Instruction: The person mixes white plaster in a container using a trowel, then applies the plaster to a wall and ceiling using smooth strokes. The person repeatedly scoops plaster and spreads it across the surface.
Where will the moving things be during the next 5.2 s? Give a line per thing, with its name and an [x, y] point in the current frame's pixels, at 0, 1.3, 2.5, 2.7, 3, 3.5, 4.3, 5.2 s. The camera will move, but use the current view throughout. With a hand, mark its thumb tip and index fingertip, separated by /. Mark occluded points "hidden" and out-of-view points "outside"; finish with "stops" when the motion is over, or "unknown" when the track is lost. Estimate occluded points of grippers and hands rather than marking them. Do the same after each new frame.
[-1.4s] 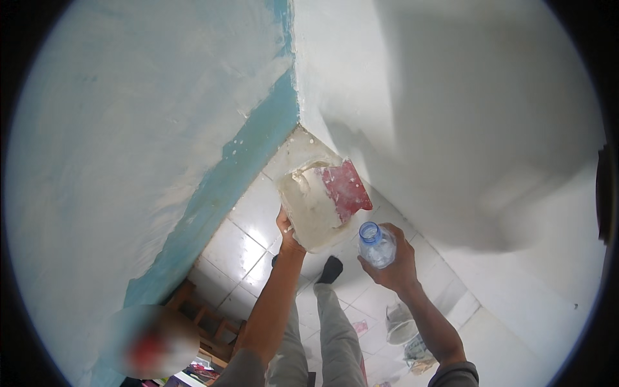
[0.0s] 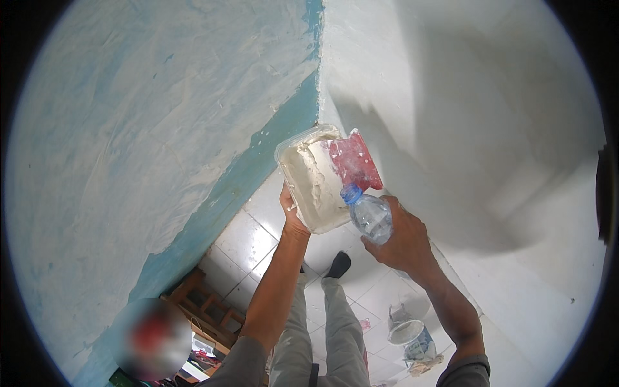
clear plastic container of plaster: [314, 180] [315, 171] [292, 218] [292, 217] [287, 224] [337, 206] [417, 220] [346, 203]
red plastic plaster scraper: [352, 164] [354, 156] [309, 218] [310, 217] [306, 222] [367, 181] [461, 201] [449, 207]
clear plastic water bottle: [369, 216] [378, 211] [345, 159] [342, 159] [341, 162] [350, 146] stops
left hand: [285, 176]/[306, 161] [287, 169]/[309, 154] [285, 215]/[302, 202] [283, 216]/[300, 199] [275, 224]/[294, 204] [302, 204]/[330, 181] [371, 234]/[412, 192] [291, 220]/[359, 153]
right hand: [367, 241]/[382, 202] [370, 233]/[386, 190] [337, 163]/[351, 150] [335, 165]/[349, 150] [336, 173]/[349, 152] [369, 195]/[380, 174] [473, 227]/[483, 210] [465, 195]/[475, 175]

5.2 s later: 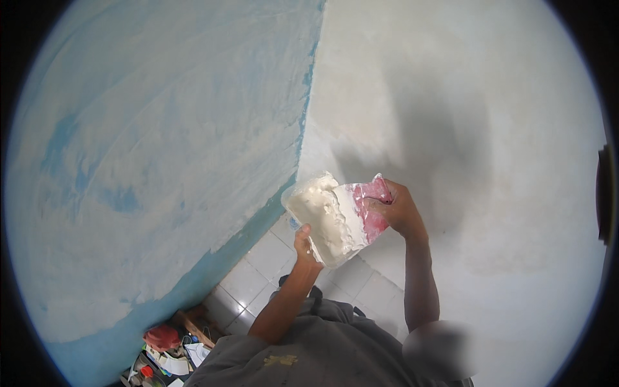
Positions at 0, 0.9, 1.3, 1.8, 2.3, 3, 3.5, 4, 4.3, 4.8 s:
clear plastic container of plaster: [324, 221] [323, 211] [333, 205] [332, 203] [334, 206] [335, 214] [337, 219] [328, 219] stops
red plastic plaster scraper: [365, 208] [373, 194] [388, 179] [368, 184] [371, 180] [354, 199] [354, 202] [340, 207] [346, 200] [344, 203]
left hand: [305, 226]/[325, 203] [306, 226]/[320, 198] [316, 214]/[329, 192] [320, 210]/[331, 193] [317, 210]/[331, 194] [316, 209]/[333, 195] [320, 218]/[336, 204] [310, 215]/[332, 203] stops
right hand: [368, 201]/[371, 196] [379, 187]/[383, 182] [396, 172]/[398, 169] [369, 186]/[368, 172] [368, 180]/[369, 173] [356, 199]/[361, 195] [358, 210]/[362, 203] [346, 212]/[346, 199] [351, 209]/[351, 194] [350, 209]/[349, 195]

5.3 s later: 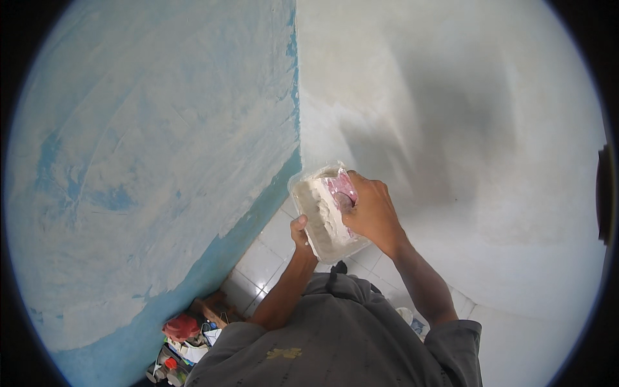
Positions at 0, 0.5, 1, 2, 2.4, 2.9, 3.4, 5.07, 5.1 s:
clear plastic container of plaster: [326, 215] [327, 215] [325, 219] [316, 217] [314, 214] [306, 213] hidden [312, 219] [312, 219]
red plastic plaster scraper: [339, 193] [337, 196] [327, 206] [342, 201] [331, 203] [346, 196] [363, 187] [332, 206] [329, 207]
left hand: [300, 218]/[323, 189] [301, 219]/[323, 189] [301, 223]/[323, 194] [287, 220]/[315, 194] [287, 218]/[311, 194] [275, 218]/[304, 187] unknown
right hand: [344, 203]/[343, 185] [339, 203]/[339, 188] [334, 212]/[331, 196] [343, 197]/[347, 190] [332, 201]/[334, 190] [345, 190]/[349, 184] [370, 180]/[371, 176] [336, 208]/[334, 201] [335, 209]/[332, 203]

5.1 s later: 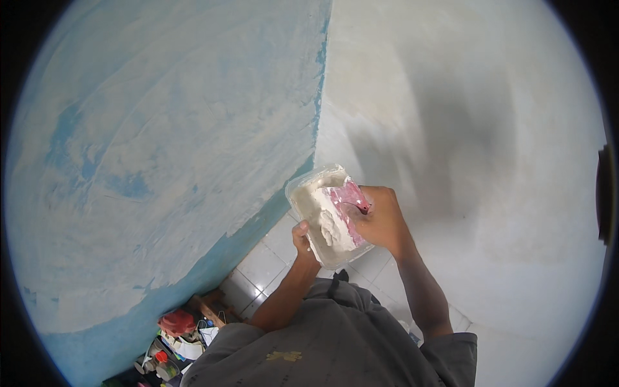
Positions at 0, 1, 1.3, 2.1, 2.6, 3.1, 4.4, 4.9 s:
clear plastic container of plaster: [328, 217] [329, 225] [325, 225] [321, 222] [317, 214] [319, 210] [313, 226] [309, 222]
red plastic plaster scraper: [346, 205] [341, 201] [331, 201] [328, 200] [320, 206] [320, 192] [368, 195] [354, 235]
left hand: [302, 224]/[328, 194] [303, 225]/[327, 198] [303, 223]/[327, 197] [297, 225]/[322, 197] [296, 218]/[322, 196] [296, 216]/[319, 194] [282, 234]/[302, 199] [274, 224]/[306, 192]
right hand: [352, 207]/[350, 201] [345, 206]/[343, 197] [338, 210]/[338, 202] [333, 212]/[336, 205] [328, 218]/[330, 211] [325, 205]/[329, 202] [376, 190]/[376, 187] [363, 249]/[355, 242]

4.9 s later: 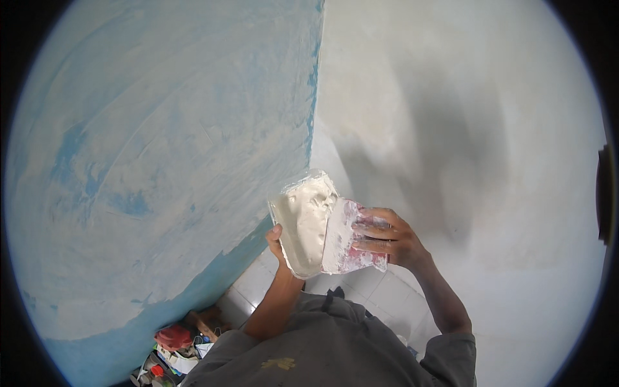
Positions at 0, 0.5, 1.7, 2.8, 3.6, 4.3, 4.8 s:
clear plastic container of plaster: [309, 225] [317, 226] [328, 221] [324, 222] [331, 226] [328, 222] [331, 216]
red plastic plaster scraper: [354, 237] [371, 214] [409, 181] [345, 210] [343, 204] [329, 211] [339, 203]
left hand: [273, 227]/[305, 197] [278, 231]/[310, 195] [294, 232]/[318, 200] [304, 228]/[327, 200] [306, 229]/[326, 205] [308, 226]/[330, 204] [311, 220]/[332, 196]
right hand: [364, 252]/[356, 244] [382, 229]/[376, 221] [419, 181]/[417, 179] [359, 225]/[354, 208] [350, 210]/[352, 200] [338, 222]/[337, 208] [348, 213]/[349, 203]

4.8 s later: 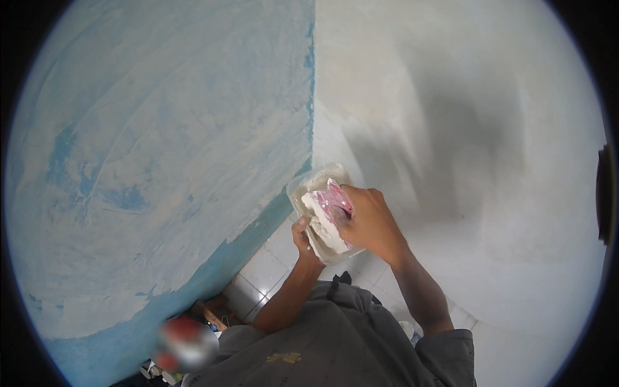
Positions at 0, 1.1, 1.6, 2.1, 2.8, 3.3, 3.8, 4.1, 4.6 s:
clear plastic container of plaster: [324, 214] [325, 214] [321, 217] [316, 213] [314, 218] [311, 221] [306, 217] [303, 216] [290, 207]
red plastic plaster scraper: [331, 203] [336, 200] [343, 193] [351, 191] [326, 199] [330, 201] [320, 199] [320, 200] [309, 180]
left hand: [302, 220]/[326, 192] [296, 221]/[321, 193] [294, 222]/[319, 194] [293, 222]/[317, 190] [285, 223]/[309, 193] [286, 227]/[308, 198] [278, 224]/[304, 192] [272, 221]/[298, 191] [265, 212]/[291, 184]
right hand: [339, 214]/[341, 203] [337, 200]/[334, 190] [349, 205]/[348, 192] [353, 197]/[347, 178] [328, 199]/[329, 189] [339, 212]/[338, 201] [324, 202]/[328, 193] [323, 201]/[323, 191] [312, 198]/[317, 180]

